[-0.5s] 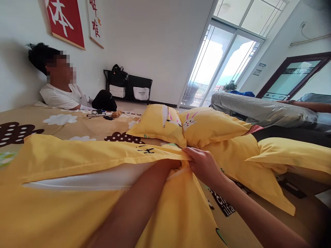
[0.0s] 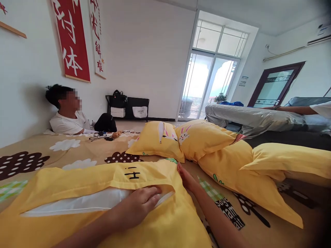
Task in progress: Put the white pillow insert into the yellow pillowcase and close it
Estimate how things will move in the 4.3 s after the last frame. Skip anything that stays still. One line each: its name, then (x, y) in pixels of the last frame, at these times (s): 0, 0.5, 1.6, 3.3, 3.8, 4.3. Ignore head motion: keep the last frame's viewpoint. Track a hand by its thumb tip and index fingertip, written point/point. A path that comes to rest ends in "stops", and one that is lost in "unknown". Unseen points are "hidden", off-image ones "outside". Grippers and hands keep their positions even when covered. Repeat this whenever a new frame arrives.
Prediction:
yellow pillowcase: (109, 210) (114, 200) (133, 193) (133, 202) (125, 212) (103, 214)
white pillow insert: (96, 201) (96, 202) (138, 197) (129, 171) (124, 182) (115, 243)
left hand: (162, 195)/(166, 193) (129, 178)/(138, 173) (131, 187)/(134, 184) (103, 182)/(99, 186) (93, 212)/(78, 216) unknown

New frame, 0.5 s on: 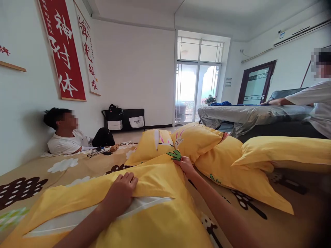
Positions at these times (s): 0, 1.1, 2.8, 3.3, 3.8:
yellow pillowcase: (114, 214) (131, 202) (133, 214) (123, 222) (102, 226)
white pillow insert: (96, 217) (135, 207) (127, 183) (121, 193) outside
left hand: (127, 189)/(135, 184) (128, 197)/(131, 194) (102, 196)/(98, 201) (92, 223)/(78, 230) unknown
right hand: (172, 160)/(176, 162) (177, 136)/(177, 135) (204, 214)/(204, 212) (148, 201)/(153, 192) outside

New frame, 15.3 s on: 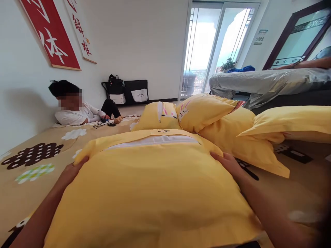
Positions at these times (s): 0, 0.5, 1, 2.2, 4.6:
yellow pillowcase: (150, 186) (149, 191) (152, 193) (153, 187) (145, 153)
white pillow insert: (153, 141) (151, 154) (152, 166) (153, 157) (152, 146)
left hand: (95, 160)/(91, 167) (102, 151)/(101, 146) (137, 166)/(141, 152) (151, 151)/(149, 141) unknown
right hand: (206, 154)/(206, 159) (195, 143)/(197, 144) (166, 160)/(162, 149) (160, 149)/(159, 139) (208, 129)/(207, 133)

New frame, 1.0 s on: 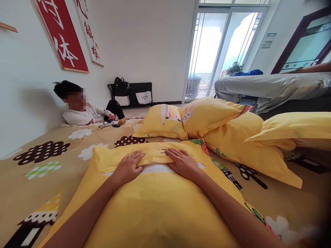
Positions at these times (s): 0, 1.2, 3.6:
yellow pillowcase: (154, 196) (156, 189) (148, 155)
white pillow insert: (155, 168) (156, 160) (155, 148)
left hand: (140, 167)/(144, 154) (154, 153)/(152, 143) unknown
right hand: (169, 163)/(165, 152) (163, 152)/(163, 141) (213, 133)/(212, 136)

